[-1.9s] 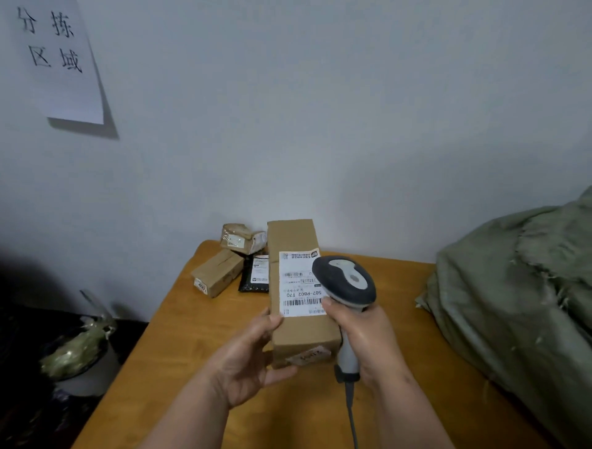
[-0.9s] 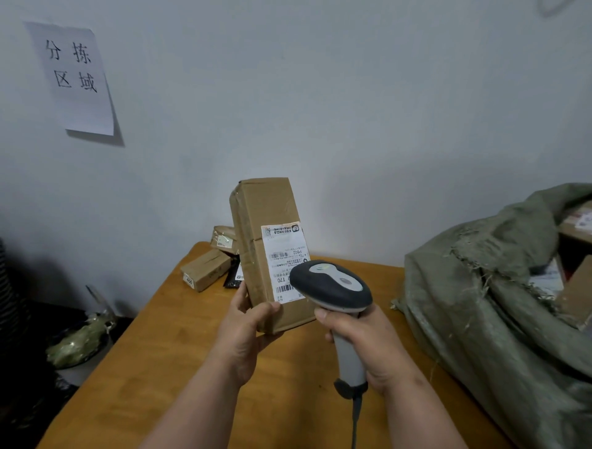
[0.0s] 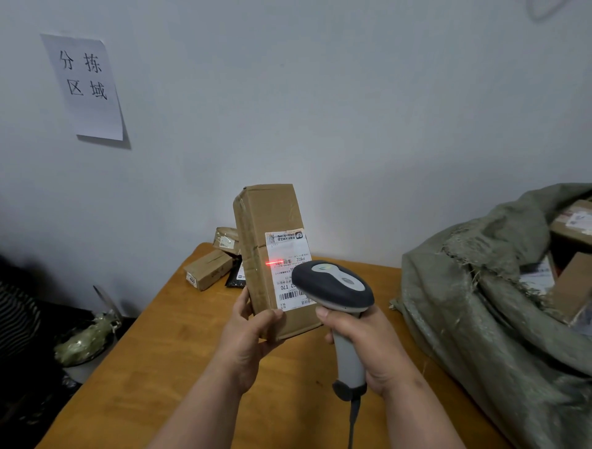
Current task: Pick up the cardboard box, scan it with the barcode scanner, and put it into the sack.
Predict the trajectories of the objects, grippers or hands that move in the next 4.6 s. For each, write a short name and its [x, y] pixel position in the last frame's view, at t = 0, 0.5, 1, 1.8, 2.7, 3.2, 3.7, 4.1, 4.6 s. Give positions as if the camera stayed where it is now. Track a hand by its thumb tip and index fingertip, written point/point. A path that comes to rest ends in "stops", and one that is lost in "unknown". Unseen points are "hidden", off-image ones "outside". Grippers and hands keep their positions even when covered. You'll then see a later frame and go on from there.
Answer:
gray and black barcode scanner: [341, 312] [367, 331] [433, 324] outside outside outside [451, 316] [328, 285] [258, 277]
long cardboard box with 3003 sticker: [274, 260] [285, 266] [347, 248] outside outside outside outside hidden hidden
left hand: [283, 315]/[258, 282] [299, 327]/[269, 290] [348, 309]/[335, 273] outside outside outside [366, 280]/[369, 281] [265, 297]/[266, 299] [221, 291]/[210, 287]
right hand: [314, 313]/[317, 288] [339, 333]/[342, 305] [400, 312]/[407, 295] outside outside outside [424, 296]/[426, 300] [308, 274]/[315, 278] [240, 269]/[247, 272]

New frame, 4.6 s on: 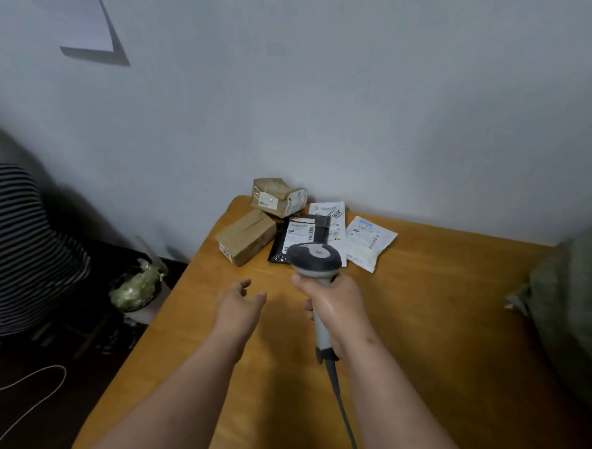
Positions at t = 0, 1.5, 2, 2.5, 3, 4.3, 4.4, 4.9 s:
gray and black barcode scanner: [319, 286] [325, 298] [372, 349] [336, 391] [303, 448] hidden hidden hidden
small cardboard box marked PYCO: [246, 236] [272, 274] [276, 274] [239, 270] [217, 285] hidden hidden hidden
left hand: [263, 288]/[248, 277] [254, 287]/[270, 295] [240, 309]/[279, 305] [200, 306]/[246, 296] [169, 327]/[227, 310] unknown
right hand: [291, 273]/[302, 277] [298, 282]/[307, 281] [330, 339]/[334, 328] [283, 397]/[287, 363] outside/[253, 407] unknown

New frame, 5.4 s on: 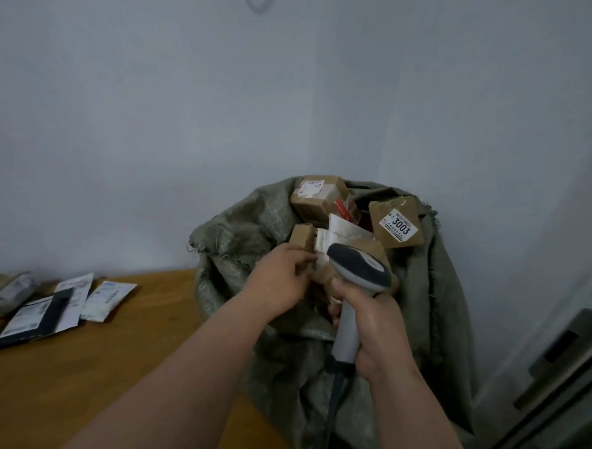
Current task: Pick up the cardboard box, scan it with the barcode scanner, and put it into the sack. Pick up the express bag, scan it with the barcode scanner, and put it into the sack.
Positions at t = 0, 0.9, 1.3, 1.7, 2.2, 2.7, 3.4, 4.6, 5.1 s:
gray and black barcode scanner: [353, 293] outside outside [20, 326] [37, 334] [41, 331] outside outside outside
black express bag: [31, 318] [31, 318] [31, 318] [31, 318] [33, 317] [12, 328] outside outside outside
left hand: [312, 266]/[319, 254] outside outside outside [27, 334]/[5, 337] [3, 356]/[6, 339] outside outside outside
right hand: [331, 281]/[337, 281] outside outside outside/[7, 321] [21, 331]/[29, 330] [25, 325]/[38, 325] outside outside outside

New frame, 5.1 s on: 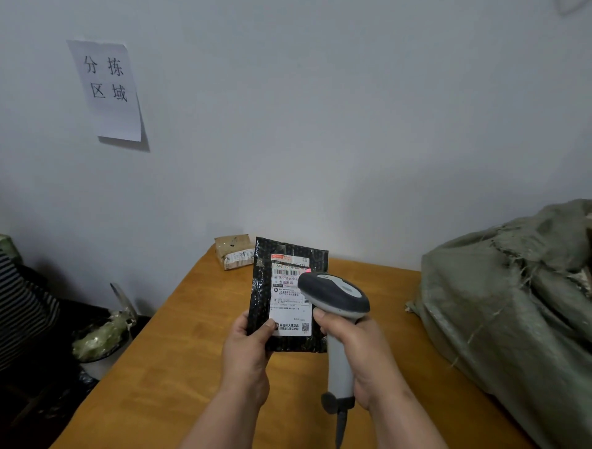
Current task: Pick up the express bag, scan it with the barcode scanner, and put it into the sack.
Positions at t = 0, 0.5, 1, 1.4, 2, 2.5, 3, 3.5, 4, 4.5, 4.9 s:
gray and black barcode scanner: [337, 321] [386, 368] outside outside outside outside [372, 311] [312, 278] [304, 283] [292, 283] [294, 293]
black express bag: [289, 294] [326, 317] outside outside outside outside hidden hidden hidden hidden hidden
long white express bag with 3010 sticker: [283, 267] [283, 267] [283, 267] [283, 267] [283, 267] [283, 267] [283, 267] [283, 267] [283, 267] [280, 274] [281, 289]
left hand: [274, 321]/[269, 305] [307, 342]/[303, 322] [542, 306]/[534, 274] outside outside outside [309, 299]/[314, 295] [255, 297]/[256, 298] [272, 286]/[263, 286] [275, 279]/[272, 280] [273, 290]/[268, 287]
right hand: [308, 313]/[314, 303] [353, 349]/[363, 336] outside outside outside outside [344, 296]/[356, 293] [296, 269]/[302, 272] [292, 275]/[298, 278] [281, 277]/[286, 274] [283, 289]/[289, 283]

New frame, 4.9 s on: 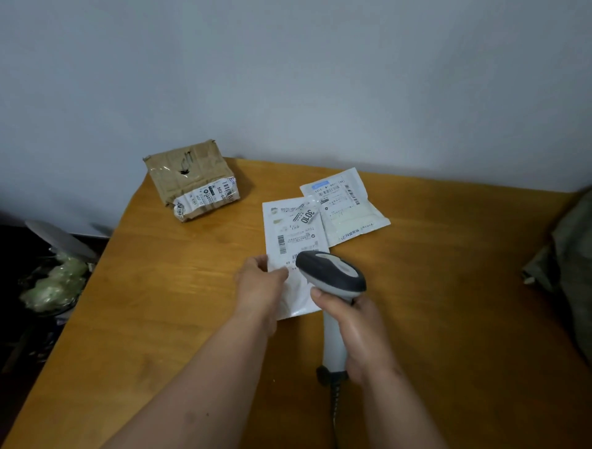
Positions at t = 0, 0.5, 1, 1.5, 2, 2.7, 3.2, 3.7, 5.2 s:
gray and black barcode scanner: [332, 298] [385, 378] outside hidden hidden hidden hidden hidden hidden
long white express bag with 3010 sticker: [295, 255] [303, 294] [308, 393] outside hidden hidden hidden hidden hidden
left hand: [283, 266]/[271, 257] [285, 315]/[289, 297] [256, 413]/[275, 391] outside unknown
right hand: [308, 290]/[317, 272] [345, 365]/[352, 347] outside unknown

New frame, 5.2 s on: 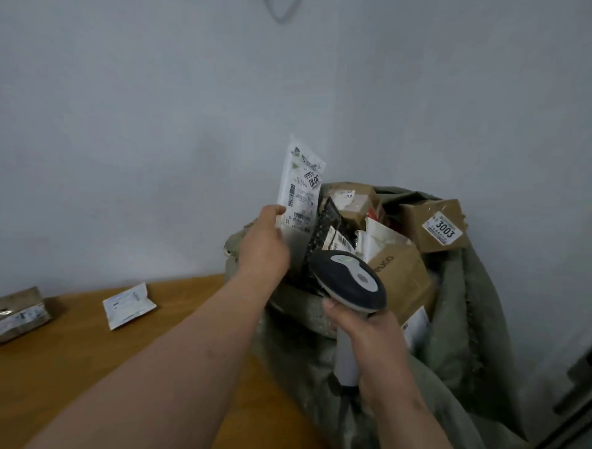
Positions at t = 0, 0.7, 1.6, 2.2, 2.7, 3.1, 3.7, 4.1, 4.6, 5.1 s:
gray and black barcode scanner: [347, 305] [177, 322] [131, 301] [134, 309] [97, 323] outside outside outside outside [225, 352]
long white express bag with 3010 sticker: [299, 197] [301, 236] stops
small white express bag with blue logo: [129, 305] [129, 305] [129, 305] [112, 304] [76, 320] outside outside outside outside [190, 257]
left hand: [273, 230]/[285, 211] [141, 278]/[144, 263] [79, 321]/[81, 321] [113, 316]/[114, 313] [75, 338]/[76, 333] outside outside outside outside [188, 276]/[178, 275]
right hand: [316, 298]/[340, 273] [143, 321]/[156, 298] [111, 300]/[122, 300] [119, 310]/[123, 309] [81, 329]/[82, 314] outside outside outside outside [197, 339]/[217, 320]

